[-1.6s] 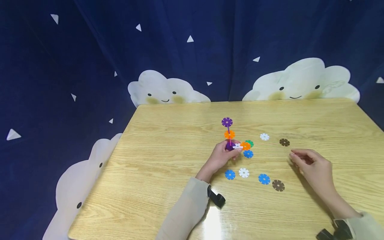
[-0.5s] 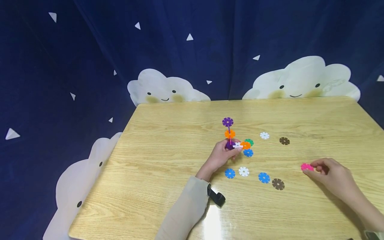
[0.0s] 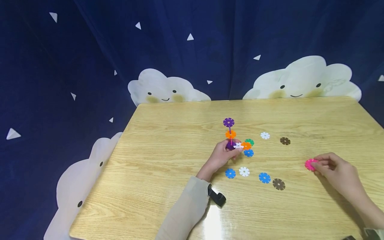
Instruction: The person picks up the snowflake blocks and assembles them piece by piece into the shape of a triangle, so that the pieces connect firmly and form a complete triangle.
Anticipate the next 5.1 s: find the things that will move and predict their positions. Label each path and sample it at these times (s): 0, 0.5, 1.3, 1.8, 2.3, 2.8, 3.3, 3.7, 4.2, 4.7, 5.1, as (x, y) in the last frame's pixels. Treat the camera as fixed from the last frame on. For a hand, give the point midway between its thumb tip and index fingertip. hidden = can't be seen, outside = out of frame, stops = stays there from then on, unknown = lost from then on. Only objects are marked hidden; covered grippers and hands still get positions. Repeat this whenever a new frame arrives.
pink snowflake block: (311, 165) (307, 160) (283, 155) (267, 153) (259, 151) (257, 151) (256, 151) (257, 150) (255, 150) (252, 150) (249, 147)
right hand: (315, 161) (309, 158) (286, 153) (271, 150) (262, 149) (260, 148) (259, 149) (259, 146) (258, 147) (255, 147) (262, 150)

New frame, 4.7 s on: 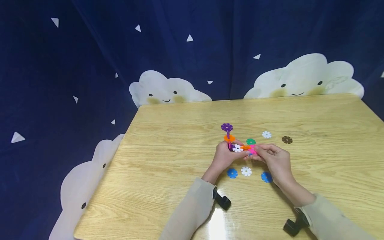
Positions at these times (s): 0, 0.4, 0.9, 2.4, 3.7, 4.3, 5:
blue snowflake block: (266, 177) (266, 177) (266, 177) (269, 172) (262, 151) stops
right hand: (256, 147) (263, 149) (268, 167) (271, 170) (268, 151) (265, 150) (267, 148)

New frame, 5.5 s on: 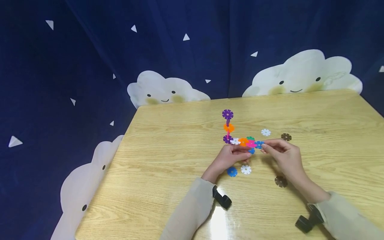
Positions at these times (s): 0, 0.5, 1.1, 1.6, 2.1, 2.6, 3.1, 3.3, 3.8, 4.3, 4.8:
multicolored snowflake block assembly: (231, 133) (222, 136) (221, 136) (221, 136) (222, 136) (222, 136) (221, 136) (221, 137) (222, 135) stops
pink snowflake block: (251, 143) (242, 146) (241, 145) (241, 145) (241, 146) (240, 146) (240, 145) (240, 146) (240, 146) (239, 145) (242, 142)
blue snowflake block: (259, 145) (250, 146) (248, 146) (248, 146) (249, 146) (248, 146) (248, 146) (248, 146) (248, 146) (246, 145) (249, 143)
brown snowflake block: (286, 137) (286, 137) (286, 137) (285, 137) (283, 141) (268, 145) (258, 146) (258, 147) (256, 147) (254, 146) (257, 144)
left hand: (252, 152) (250, 149) (249, 149) (248, 149) (249, 149) (249, 149) (248, 148) (249, 148) (248, 149) (248, 149) (245, 147)
right hand: (264, 144) (254, 147) (282, 135) (287, 138) (285, 138) (271, 143) (262, 145) (260, 145) (258, 146) (257, 145) (260, 143)

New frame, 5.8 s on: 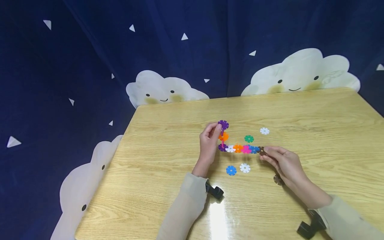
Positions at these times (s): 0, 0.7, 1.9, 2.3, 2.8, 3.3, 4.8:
multicolored snowflake block assembly: (226, 141) (224, 143) (229, 144) (230, 145) (232, 146) (233, 147) (236, 149)
pink snowflake block: (246, 149) (242, 155) (243, 156) (243, 156) (245, 157) (246, 156) (256, 155)
blue snowflake block: (254, 150) (250, 157) (249, 156) (250, 156) (252, 157) (253, 155) (263, 153)
brown snowflake block: (262, 151) (257, 159) (255, 159) (255, 159) (257, 159) (259, 157) (271, 154)
green snowflake block: (249, 139) (249, 139) (252, 134) (246, 131) (242, 132) (239, 132) (238, 132)
left hand: (224, 125) (224, 125) (230, 127) (232, 128) (233, 129) (234, 130) (240, 132)
right hand: (265, 149) (261, 138) (253, 131) (250, 128) (245, 129) (243, 129) (271, 125)

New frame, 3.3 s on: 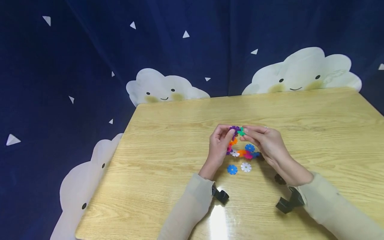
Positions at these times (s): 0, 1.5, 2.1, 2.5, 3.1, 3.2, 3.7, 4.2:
pink snowflake block: (248, 155) (258, 154) (259, 157) (258, 157) (257, 158) (258, 158) (258, 158) (258, 154)
blue snowflake block: (254, 155) (265, 153) (266, 155) (265, 155) (265, 156) (265, 156) (266, 157) (264, 153)
brown snowflake block: (261, 157) (273, 153) (273, 156) (272, 156) (272, 157) (272, 157) hidden hidden
white snowflake block: (265, 130) (265, 130) (266, 130) (268, 131) (259, 132) (257, 132) (252, 135) (248, 133)
left hand: (235, 129) (242, 131) stops
right hand: (245, 128) (272, 125) (266, 131) (269, 130) (262, 130) (261, 131) (255, 134) (251, 133)

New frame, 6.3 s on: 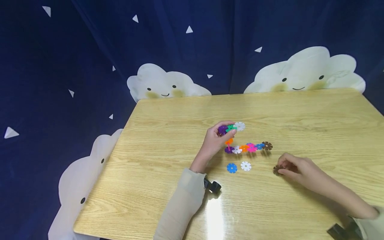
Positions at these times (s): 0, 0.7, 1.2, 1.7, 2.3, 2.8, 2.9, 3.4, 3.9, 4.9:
pink snowflake block: (251, 147) (254, 150) (256, 152) (257, 155) (255, 153) (246, 155) stops
blue snowflake block: (260, 146) (262, 149) (263, 152) (265, 155) (263, 153) (255, 155) stops
brown snowflake block: (268, 146) (269, 150) (271, 152) (274, 157) (272, 154) (261, 158) (259, 157) (258, 159) (259, 157) (261, 156)
green snowflake block: (230, 128) (235, 131) (239, 133) (240, 135) (235, 134) (228, 133) stops
white snowflake block: (239, 126) (244, 129) (248, 133) (249, 135) (244, 134) (237, 132) stops
brown snowflake block: (278, 171) (270, 141) (260, 135) (258, 135) (253, 135) (246, 133) stops
blue snowflake block: (250, 147) (250, 147) (250, 147) (250, 147) (250, 147) (250, 147) (250, 147) (250, 147) (253, 145) (257, 132)
left hand: (237, 128) (241, 130) (245, 133) (247, 135) (245, 134) (238, 133) stops
right hand: (279, 169) (273, 137) (261, 130) (257, 130) (253, 129) (260, 131) (261, 133) (255, 145) (255, 146) (262, 132)

